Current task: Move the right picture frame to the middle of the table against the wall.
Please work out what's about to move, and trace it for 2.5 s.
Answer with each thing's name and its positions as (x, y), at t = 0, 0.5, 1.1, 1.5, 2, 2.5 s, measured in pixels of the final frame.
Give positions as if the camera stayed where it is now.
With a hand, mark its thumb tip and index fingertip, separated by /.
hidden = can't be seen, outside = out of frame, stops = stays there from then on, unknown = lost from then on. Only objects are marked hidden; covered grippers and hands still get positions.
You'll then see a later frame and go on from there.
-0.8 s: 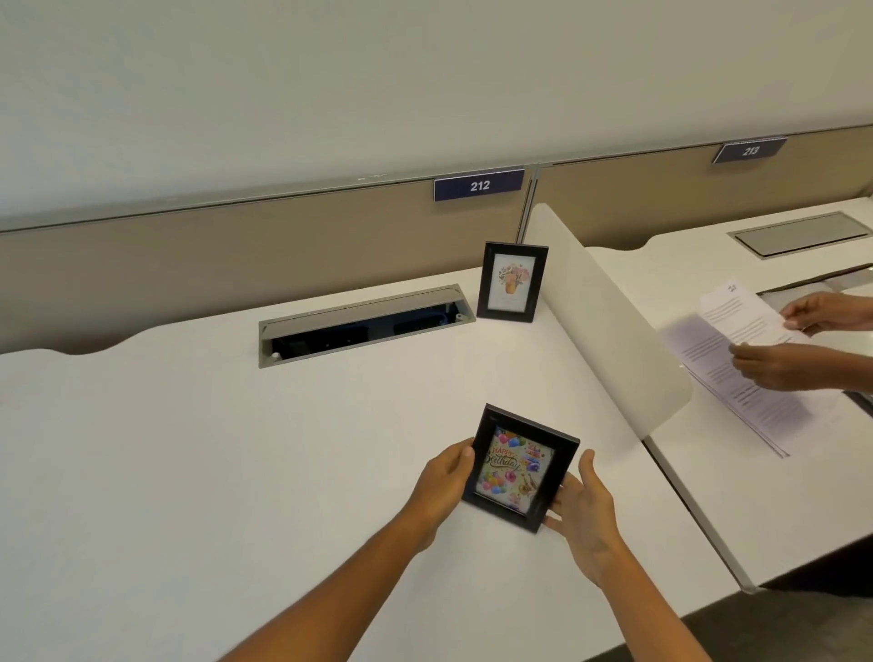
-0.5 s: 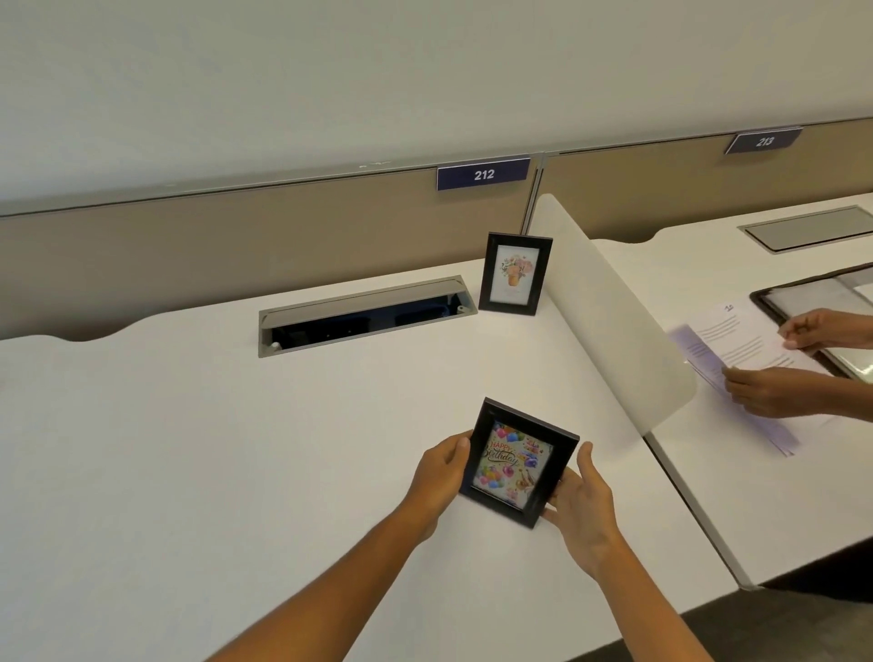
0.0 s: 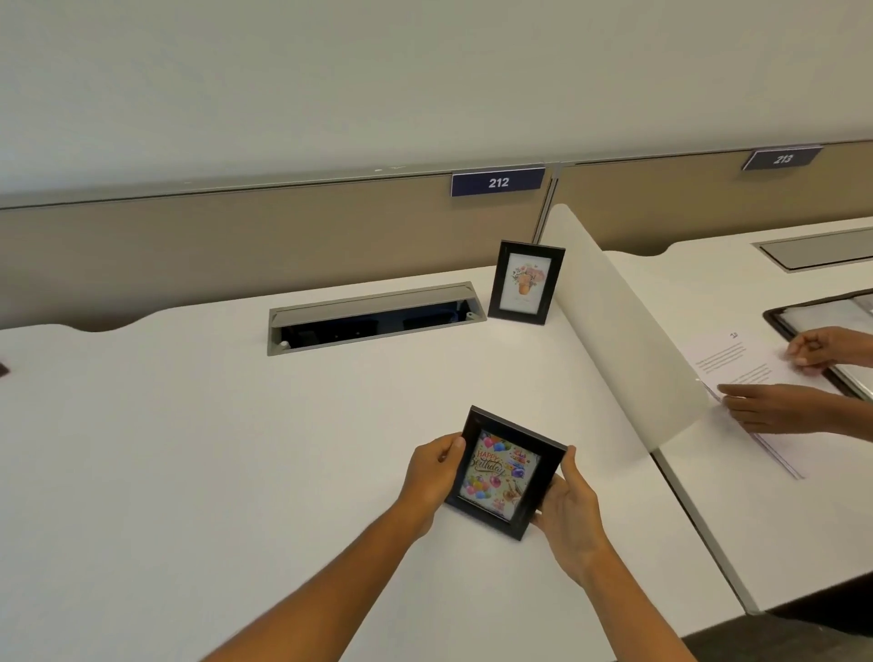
black picture frame with birthday print: (502, 474) (375, 450) (222, 415) (206, 350) (213, 315) (216, 312)
left hand: (456, 439)/(473, 447) (319, 427)/(335, 435) (167, 406)/(185, 412) (156, 340)/(168, 348) (169, 307)/(176, 313) (173, 304)/(180, 310)
right hand: (564, 445)/(518, 448) (426, 403)/(388, 420) (271, 360)/(241, 384) (242, 301)/(222, 324) (244, 269)/(232, 293) (245, 270)/(232, 292)

